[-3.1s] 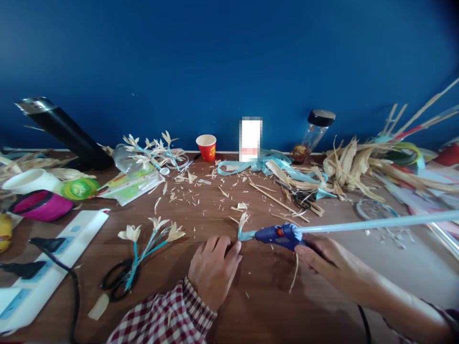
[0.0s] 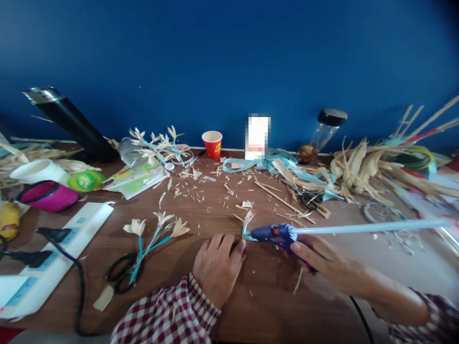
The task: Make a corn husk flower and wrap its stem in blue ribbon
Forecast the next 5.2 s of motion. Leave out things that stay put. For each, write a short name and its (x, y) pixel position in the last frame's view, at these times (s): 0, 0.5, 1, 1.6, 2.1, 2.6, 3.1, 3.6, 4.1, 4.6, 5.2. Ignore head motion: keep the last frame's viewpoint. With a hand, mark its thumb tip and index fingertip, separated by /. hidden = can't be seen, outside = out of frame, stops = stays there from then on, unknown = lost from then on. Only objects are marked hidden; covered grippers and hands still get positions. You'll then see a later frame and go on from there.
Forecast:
blue hot glue gun: (280, 235) (282, 235) (281, 234) (277, 235) (279, 235) (279, 235) (278, 236) (285, 234) (287, 232) (287, 231) (306, 224)
right hand: (303, 255)/(286, 248) (296, 244)/(288, 246) (297, 248)/(284, 245) (291, 242)/(283, 243) (295, 248)/(285, 248) unknown

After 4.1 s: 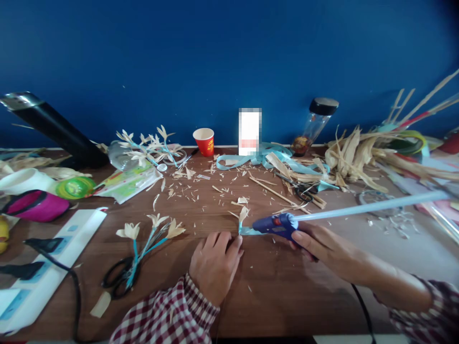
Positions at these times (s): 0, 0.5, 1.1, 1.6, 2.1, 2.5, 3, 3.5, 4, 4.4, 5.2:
blue hot glue gun: (281, 226) (282, 224) (299, 216) (388, 204) (392, 213) stops
left hand: (238, 249)/(241, 238) (238, 250)/(241, 238) (238, 249)/(241, 238) (236, 248)/(241, 238) (237, 248)/(241, 238) (237, 249)/(241, 238) (238, 249)/(241, 240) (239, 246)/(241, 242) (232, 240)/(235, 238) (240, 228)/(237, 232) (246, 225)/(237, 227)
right hand: (292, 232)/(287, 240) (290, 233)/(286, 244) (314, 231)/(312, 207) (388, 217)/(401, 203) (334, 218)/(328, 211) (264, 226)/(264, 229) (261, 222)/(259, 227) (247, 219)/(251, 218) (263, 233)/(254, 227) (262, 235)/(252, 228) (266, 234)/(257, 226)

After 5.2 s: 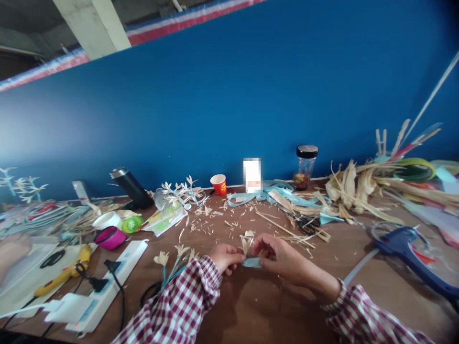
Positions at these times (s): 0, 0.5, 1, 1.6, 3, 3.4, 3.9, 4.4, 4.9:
light blue ribbon strip: (252, 263) (250, 262) (250, 258) (249, 259) (248, 273) (247, 275) (245, 263) (245, 266) (244, 274)
left hand: (249, 256)/(243, 258) (245, 255)/(240, 259) (244, 249)/(237, 252) (245, 249)/(236, 250) (246, 260)/(235, 260) (244, 257)/(236, 255) (244, 251)/(238, 251) (240, 268)/(239, 268) (244, 277)/(243, 284)
right hand: (264, 263)/(255, 254) (265, 260)/(256, 262) (261, 254)/(261, 261) (261, 259)/(260, 265) (257, 276)/(255, 280) (250, 281)/(249, 280) (242, 265)/(247, 271) (244, 267)/(244, 272) (245, 273)/(245, 279)

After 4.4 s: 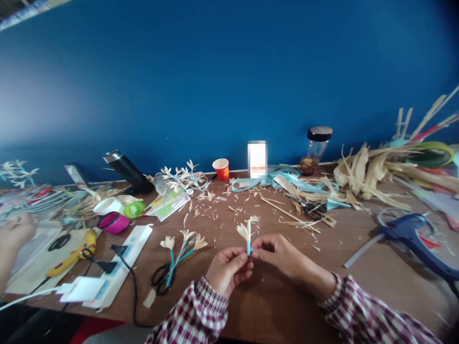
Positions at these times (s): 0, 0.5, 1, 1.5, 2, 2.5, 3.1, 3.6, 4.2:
corn husk flower on a wire stem: (247, 234) (248, 240) (252, 239) (258, 237) (263, 232) (268, 230) (264, 236) (262, 238) (260, 241)
light blue ribbon strip: (252, 250) (250, 257) (251, 256) (254, 254) (256, 246) (267, 263) (247, 258) stops
left hand: (249, 254)/(246, 252) (252, 262)/(250, 267) (252, 258)/(252, 267) (251, 255)/(252, 261) (252, 251)/(257, 253) (260, 250)/(259, 256) (261, 251)/(257, 254) (262, 257)/(257, 253) (260, 256)/(248, 251)
right hand: (252, 253)/(252, 257) (253, 259)/(253, 264) (257, 259)/(255, 266) (254, 260)/(257, 263) (258, 245)/(261, 258) (267, 246)/(261, 242) (263, 246)/(261, 250) (265, 255)/(257, 252) (264, 256)/(262, 253)

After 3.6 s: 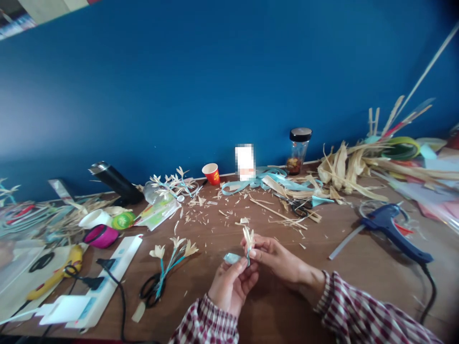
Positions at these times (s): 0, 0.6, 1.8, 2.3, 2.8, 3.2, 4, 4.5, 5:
light blue ribbon strip: (232, 258) (233, 261) (236, 264) stops
left hand: (248, 258)/(245, 255) (246, 257)/(236, 253) (246, 261)/(240, 256) (247, 264)/(242, 261) (246, 268)/(241, 268) (247, 263)/(243, 266) (246, 269)/(241, 265) stops
right hand: (250, 255)/(243, 253) (250, 256)/(248, 253) (246, 262)/(243, 256) (247, 257)/(247, 262) (248, 258)/(244, 250) (245, 261)/(249, 265) (248, 255)/(248, 251) (247, 255)/(248, 252) (242, 262)/(246, 263)

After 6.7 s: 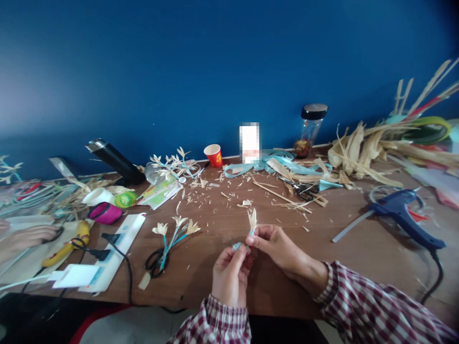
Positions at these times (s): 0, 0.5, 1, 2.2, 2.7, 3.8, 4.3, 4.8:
corn husk flower on a wire stem: (252, 222) (250, 225) (243, 224) (252, 223) stops
left hand: (246, 246)/(240, 253) (246, 249)/(241, 252) (242, 249)/(235, 255) (244, 248)/(241, 250) (245, 253)/(241, 252) (248, 249)/(242, 248) (245, 252)/(240, 251) (245, 250)/(235, 238)
right hand: (247, 238)/(248, 248) (248, 238)/(249, 249) (249, 231)/(244, 241) (248, 239)/(247, 238) (250, 237)/(248, 231) (246, 243)/(250, 251) (248, 242)/(246, 252) (247, 246)/(244, 244)

